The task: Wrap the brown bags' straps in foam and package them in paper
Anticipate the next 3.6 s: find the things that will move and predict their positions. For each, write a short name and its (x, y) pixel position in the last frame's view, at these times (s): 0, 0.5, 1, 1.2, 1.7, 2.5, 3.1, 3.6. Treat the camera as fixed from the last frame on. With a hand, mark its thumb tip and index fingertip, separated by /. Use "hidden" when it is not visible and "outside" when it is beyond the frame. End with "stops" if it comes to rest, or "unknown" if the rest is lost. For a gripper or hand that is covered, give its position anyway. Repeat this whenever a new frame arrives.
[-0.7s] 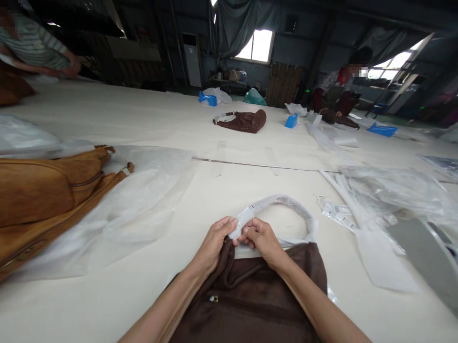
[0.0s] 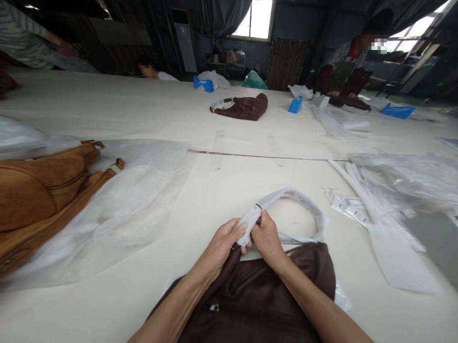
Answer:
dark brown handbag: (250, 303) (246, 303) (250, 303) (254, 307) (263, 305) (257, 315) stops
white foam strap wrap: (248, 223) (241, 227) (240, 221) (236, 220) (241, 220) (225, 214) (226, 207) hidden
left hand: (247, 224)/(252, 227) (239, 217)/(246, 231) (240, 219)/(242, 228) (230, 212)/(239, 224) (232, 209)/(244, 228) (215, 204)/(231, 213) (234, 212)/(226, 204) (236, 227)/(234, 208)
right hand: (249, 221)/(249, 220) (246, 218)/(247, 226) (254, 211)/(248, 223) (257, 211)/(248, 217) (255, 211)/(250, 224) (291, 204)/(274, 206) (323, 281)/(325, 246) (349, 234)/(340, 227)

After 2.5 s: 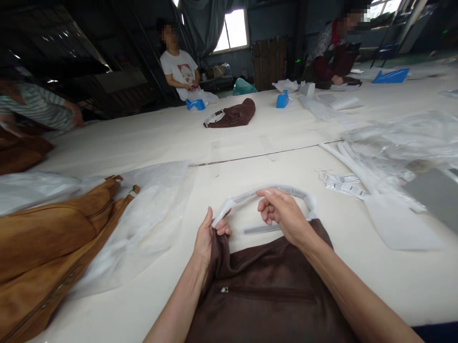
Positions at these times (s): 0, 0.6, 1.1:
dark brown handbag: (261, 291) (261, 289) (251, 282)
left hand: (213, 205)/(228, 211) (230, 209)/(224, 204) (225, 218)/(223, 204)
right hand: (267, 190)/(259, 196) (318, 253)/(318, 224) (333, 207)/(331, 204)

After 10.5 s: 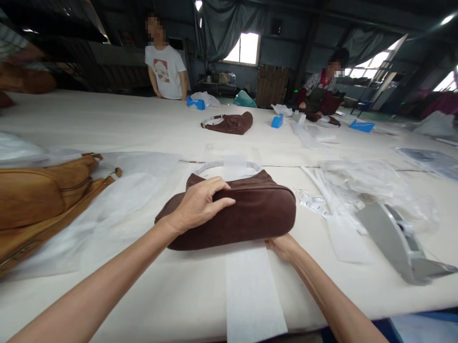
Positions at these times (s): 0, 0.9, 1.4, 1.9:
dark brown handbag: (229, 210) (227, 225) (210, 213) (210, 213)
tan suede handbag: (36, 192) (36, 192) (36, 192) outside
left hand: (232, 201)/(226, 199) (198, 230)/(201, 218) (146, 202)/(140, 187) (75, 172)/(77, 173)

